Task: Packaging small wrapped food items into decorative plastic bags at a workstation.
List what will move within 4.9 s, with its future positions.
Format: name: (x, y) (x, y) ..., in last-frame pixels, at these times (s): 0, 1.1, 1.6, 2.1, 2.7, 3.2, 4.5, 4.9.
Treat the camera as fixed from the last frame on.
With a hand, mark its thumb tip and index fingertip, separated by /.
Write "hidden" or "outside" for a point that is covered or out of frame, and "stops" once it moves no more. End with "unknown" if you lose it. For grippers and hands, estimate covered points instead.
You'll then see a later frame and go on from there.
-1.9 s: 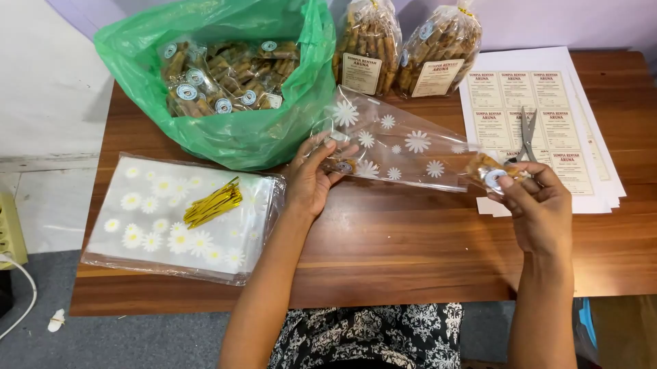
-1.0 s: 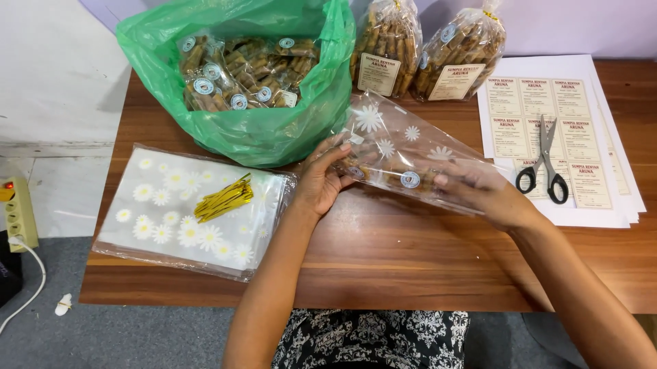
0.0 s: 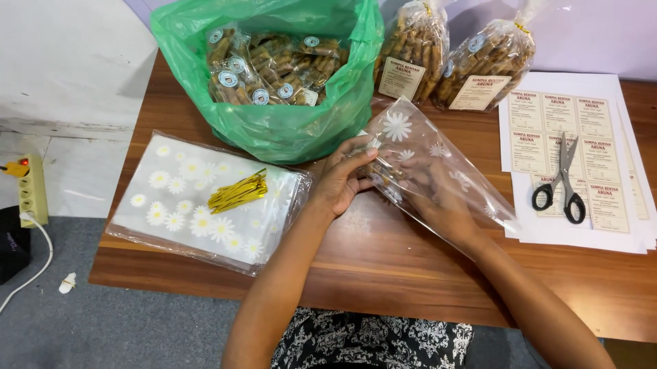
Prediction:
clear daisy-print plastic bag: (431, 172) (434, 175) (433, 186) (433, 186) (432, 192) (424, 171) (425, 172) (420, 162)
wrapped snack packet with round sticker: (392, 172) (388, 175) (386, 190) (388, 192) (386, 194) (371, 183) (372, 188) (366, 179)
left hand: (375, 151)/(372, 137) (379, 150)/(381, 151) (387, 159)/(387, 159) (381, 169)/(386, 162) (379, 176)/(382, 151) (370, 163)/(373, 143) (367, 170)/(341, 121) (359, 160)/(337, 119)
right hand: (403, 191)/(406, 160) (396, 191)/(397, 166) (394, 202)/(394, 170) (392, 205)/(389, 170) (409, 200)/(394, 172) (429, 205)/(405, 184) (528, 135)/(517, 138) (454, 54)/(468, 43)

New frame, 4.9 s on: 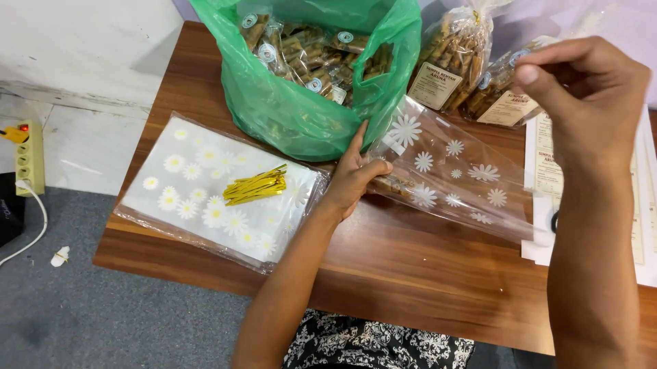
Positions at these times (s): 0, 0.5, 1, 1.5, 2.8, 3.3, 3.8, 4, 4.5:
clear daisy-print plastic bag: (452, 174) (425, 177) (407, 175) (415, 173) (442, 166) (443, 164) (445, 170) (444, 174) (468, 185)
wrapped snack packet with round sticker: (393, 186) (375, 176) (366, 170) (372, 169) (379, 168) (381, 168) (385, 173) (388, 177) (413, 196)
wrapped snack packet with round sticker: hidden (332, 89) (322, 84) (333, 79) (566, 226) (563, 227) (549, 210) (523, 215) (478, 187)
left hand: (390, 166)/(367, 121) (370, 157)/(367, 125) (360, 153)/(363, 128) (364, 154)/(365, 122) (372, 152)/(365, 117) (373, 153)/(363, 119) (384, 159)/(370, 117) (389, 164)/(371, 117) (417, 183)/(391, 113)
right hand: (515, 69)/(531, 59) (342, 96)/(326, 84) (328, 95)/(334, 79) (338, 86)/(343, 66) (563, 200)/(543, 185) (550, 202)/(542, 194) (546, 204)/(532, 185) (525, 214)/(509, 192) (486, 215)/(482, 196)

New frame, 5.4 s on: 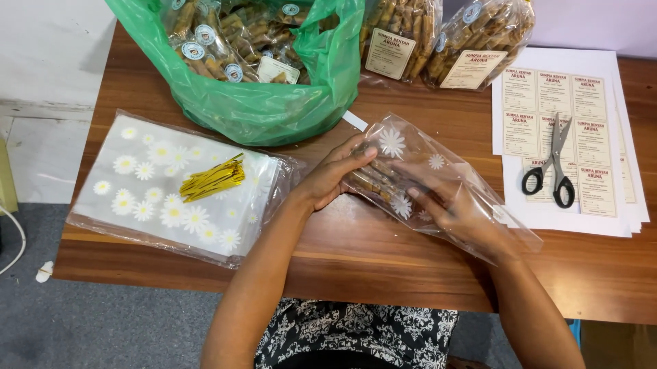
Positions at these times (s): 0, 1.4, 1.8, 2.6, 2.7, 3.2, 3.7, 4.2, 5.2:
clear daisy-print plastic bag: (433, 184) (424, 183) (427, 182) (423, 176) (422, 175) (419, 170) (423, 177) (419, 171) (414, 155)
wrapped snack packet with round sticker: (385, 171) (379, 182) (376, 181) (378, 180) (377, 179) (368, 175) (377, 183) (371, 175) (357, 164)
left hand: (373, 152)/(380, 134) (378, 160)/(384, 140) (377, 160)/(381, 140) (378, 152)/(371, 125) (379, 153)/(376, 127) (373, 150)/(371, 126) (376, 154)/(376, 134) (376, 149)/(375, 132) (350, 140)/(303, 88)
right hand: (408, 193)/(392, 165) (384, 204)/(393, 179) (391, 203)/(389, 177) (387, 198)/(395, 160) (379, 194)/(388, 162) (395, 210)/(390, 186) (391, 191)/(395, 183) (411, 203)/(407, 189) (522, 176)/(502, 175)

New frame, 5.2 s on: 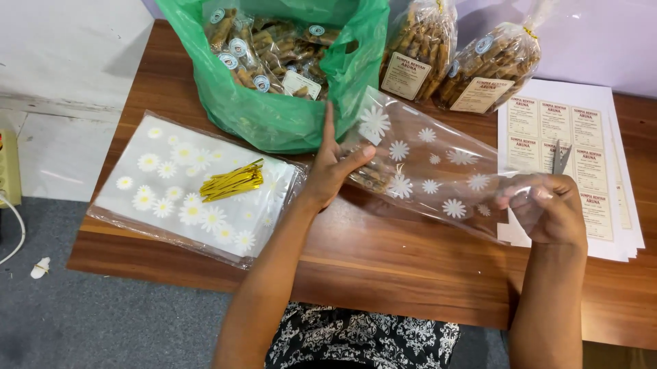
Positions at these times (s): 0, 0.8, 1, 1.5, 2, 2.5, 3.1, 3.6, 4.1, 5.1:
clear daisy-print plastic bag: (431, 169) (434, 170) (432, 165) (402, 157) (394, 161) (407, 165) (416, 152) (419, 149) (422, 154) (445, 184)
wrapped snack packet with round sticker: (377, 174) (374, 175) (372, 171) (364, 167) (360, 169) (366, 173) (350, 155) (358, 157) (365, 162) (396, 185)
wrapped snack packet with round sticker: hidden hidden hidden hidden (345, 94) (349, 71) (544, 104) (567, 181) (523, 196) (455, 206)
left hand: (373, 151)/(329, 101) (372, 151)/(365, 128) (368, 147)/(363, 127) (362, 142)/(362, 132) (363, 145)/(366, 133) (367, 150)/(370, 127) (346, 135)/(348, 115) (355, 136)/(351, 117) (365, 140)/(357, 120) (399, 168)/(395, 121)
right hand: (531, 193)/(512, 192) (540, 122)/(538, 131) (500, 80)/(493, 74) (330, 92)/(311, 80) (352, 104)/(345, 90) (367, 77)/(360, 62) (537, 128)/(551, 91) (564, 168)/(567, 163) (522, 186)/(514, 171) (470, 212)/(457, 210)

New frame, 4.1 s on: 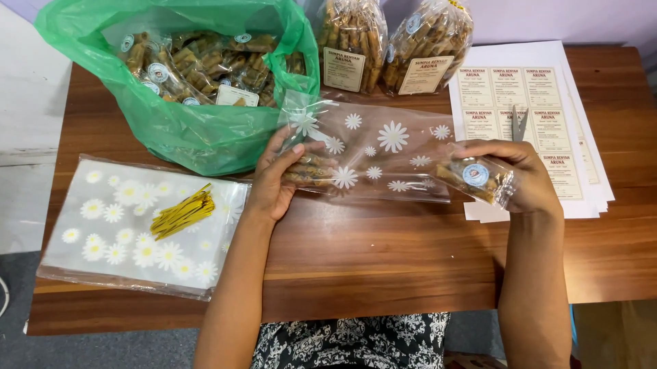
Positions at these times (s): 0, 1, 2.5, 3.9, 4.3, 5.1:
clear daisy-print plastic bag: (368, 151) (391, 181) (388, 180) (389, 185) (390, 182) (390, 188)
wrapped snack packet with round sticker: (311, 169) (339, 192) hidden hidden hidden hidden
wrapped snack packet with round sticker: (475, 177) (410, 198) (359, 179) (339, 189) (342, 185) (335, 187)
left hand: (303, 148)/(297, 125) (338, 174)/(326, 125) (342, 165)/(341, 142) (337, 162)/(338, 152) (334, 162)/(337, 151) (333, 164)/(335, 156)
right hand: (472, 167)/(462, 153) (425, 202)/(413, 202) (379, 197)/(378, 184) (371, 222)/(348, 218) (390, 199)/(368, 182) (382, 215)/(360, 207)

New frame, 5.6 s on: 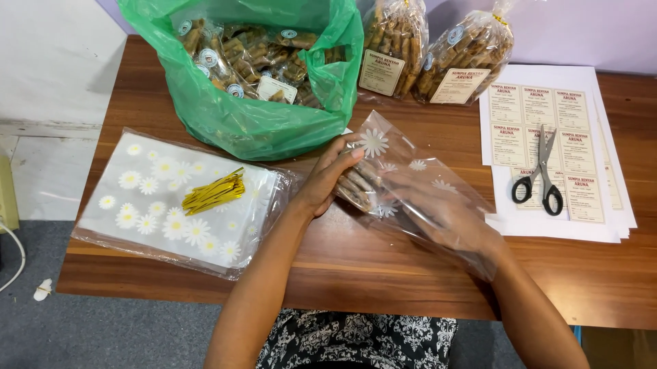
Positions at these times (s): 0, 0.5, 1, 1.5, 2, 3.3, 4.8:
clear daisy-print plastic bag: (416, 190) (415, 188) (414, 193) (410, 195) (419, 189) (404, 182) (401, 190)
wrapped snack packet with round sticker: (364, 179) (365, 185) (363, 188) (366, 190) (364, 183) (348, 181) (352, 182)
left hand: (363, 153)/(367, 138) (373, 164)/(370, 150) (376, 174)/(369, 153) (380, 175)/(373, 139) (368, 163)/(364, 139) (350, 161)/(351, 145) (355, 163)/(357, 147)
right hand: (402, 206)/(381, 193) (399, 200)/(386, 182) (400, 210)/(380, 183) (393, 200)/(383, 159) (402, 215)/(391, 174) (403, 116)/(387, 103) (321, 101)/(316, 86)

